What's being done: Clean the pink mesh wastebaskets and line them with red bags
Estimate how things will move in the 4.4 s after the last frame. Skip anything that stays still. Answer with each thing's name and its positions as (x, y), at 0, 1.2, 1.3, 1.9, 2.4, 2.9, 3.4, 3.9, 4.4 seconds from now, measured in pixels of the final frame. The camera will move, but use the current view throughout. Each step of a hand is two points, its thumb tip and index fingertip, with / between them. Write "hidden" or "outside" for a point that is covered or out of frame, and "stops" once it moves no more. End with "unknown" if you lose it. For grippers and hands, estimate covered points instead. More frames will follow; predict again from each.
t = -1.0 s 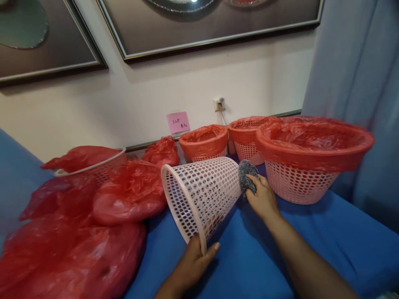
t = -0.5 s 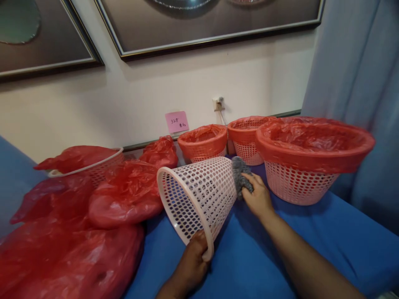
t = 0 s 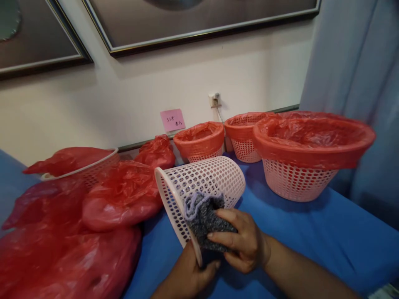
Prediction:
gray speckled cleaning cloth: (207, 219) (218, 212) (215, 212) (212, 210) (231, 181) (229, 184) (209, 207) (213, 210) (247, 175)
right hand: (229, 248)/(211, 236) (234, 243)/(216, 227) (233, 245)/(214, 231) (229, 232)/(215, 215) (241, 201)/(233, 184) (238, 202)/(230, 187) (228, 227)/(214, 212) (230, 233)/(215, 218) (247, 185)/(245, 172)

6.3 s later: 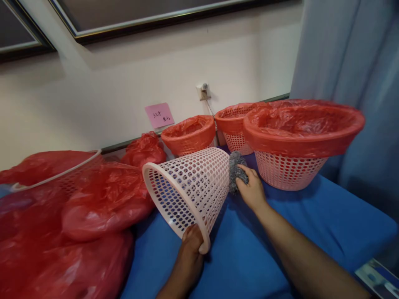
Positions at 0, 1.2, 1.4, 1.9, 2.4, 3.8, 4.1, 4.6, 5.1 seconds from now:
unlined pink mesh wastebasket: (189, 191) (187, 191) (185, 193) (196, 192) (196, 186) hidden (195, 184) (194, 184) (191, 187)
gray speckled cleaning cloth: (236, 171) (227, 173) (224, 175) (215, 184) (196, 212) (202, 207) (200, 202) (199, 212) (219, 179)
left hand: (209, 236)/(217, 222) (203, 239)/(212, 221) (207, 253)/(212, 223) (205, 241)/(210, 219) (208, 241)/(210, 226) unknown
right hand: (237, 181)/(235, 167) (231, 189)/(226, 175) (230, 192)/(224, 175) (228, 202)/(218, 186) (211, 251)/(191, 243) (221, 230)/(203, 218) (223, 216)/(210, 204) (216, 238)/(199, 227) (229, 200)/(220, 184)

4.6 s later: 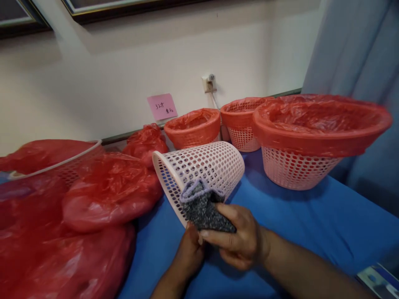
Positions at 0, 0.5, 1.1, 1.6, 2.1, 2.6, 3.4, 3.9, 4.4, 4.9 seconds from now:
unlined pink mesh wastebasket: (197, 179) (194, 182) (194, 185) (192, 184) (190, 186) (193, 186) (190, 187) (196, 189) (192, 188) (189, 187)
gray speckled cleaning cloth: (205, 208) (226, 175) (226, 173) (243, 167) (237, 166) (213, 200) (225, 177) (246, 162) (211, 193) (214, 194)
left hand: (211, 229)/(216, 213) (212, 226)/(220, 210) (215, 239)/(220, 215) (214, 232)/(214, 211) (209, 237)/(220, 216) (219, 247)/(223, 223) (217, 239)/(220, 214) (216, 248)/(226, 224) unknown
right hand: (222, 236)/(206, 225) (236, 197)/(227, 180) (241, 193)/(230, 177) (243, 177)/(240, 164) (241, 182)/(237, 168) (232, 225)/(218, 207) (236, 201)/(228, 183) (249, 176)/(246, 162) (232, 213)/(219, 198) (229, 221)/(217, 204)

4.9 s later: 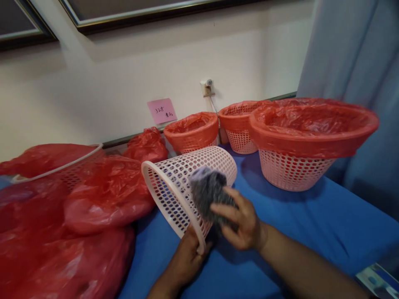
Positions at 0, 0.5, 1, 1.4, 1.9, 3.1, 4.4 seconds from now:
unlined pink mesh wastebasket: (188, 189) (191, 191) (189, 187) (193, 189) hidden (195, 182) (191, 192)
gray speckled cleaning cloth: (211, 195) (241, 168) (204, 209) (236, 168) (200, 215) (198, 218) (218, 185)
left hand: (213, 243)/(216, 220) (210, 245)/(220, 224) (204, 246)/(207, 219) (207, 237)/(213, 221) unknown
right hand: (226, 222)/(214, 206) (242, 178)/(240, 165) (226, 237)/(208, 224) (238, 184)/(234, 169) (216, 254)/(199, 244) (218, 242)/(200, 235) (229, 206)/(221, 187)

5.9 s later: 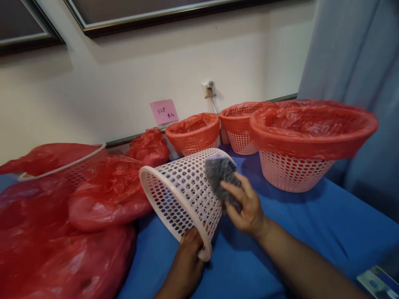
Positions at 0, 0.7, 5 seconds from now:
unlined pink mesh wastebasket: (186, 196) (194, 194) (192, 195)
gray speckled cleaning cloth: (223, 181) (217, 186) (237, 170)
left hand: (210, 249)/(214, 228) (206, 243)/(212, 225) (196, 238)/(200, 233)
right hand: (231, 200)/(225, 182) (228, 207)/(221, 190) (238, 187)/(233, 171)

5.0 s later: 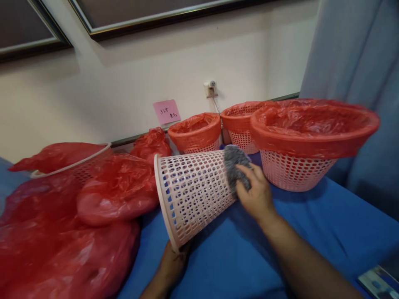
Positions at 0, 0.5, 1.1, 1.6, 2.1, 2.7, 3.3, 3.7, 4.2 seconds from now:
unlined pink mesh wastebasket: (193, 193) (187, 196) (181, 193) (186, 183) (181, 183) (177, 183) stops
gray speckled cleaning cloth: (236, 169) (204, 203) (244, 177) (245, 183) (240, 188) (234, 202) (230, 201) (226, 197) (226, 198)
left hand: (197, 234)/(200, 229) (191, 241)/(197, 220) (155, 225)/(159, 213) (158, 166)/(154, 169) (156, 158)/(154, 150) (178, 164)/(181, 157) (201, 178)/(202, 168) (214, 191)/(214, 172) (214, 190)/(215, 172)
right hand: (237, 186)/(233, 170) (215, 233)/(200, 214) (248, 178)/(242, 168) (248, 184)/(245, 172) (243, 190)/(240, 175) (237, 199)/(231, 186) (236, 204)/(228, 191) (231, 208)/(223, 192) (230, 206)/(222, 189)

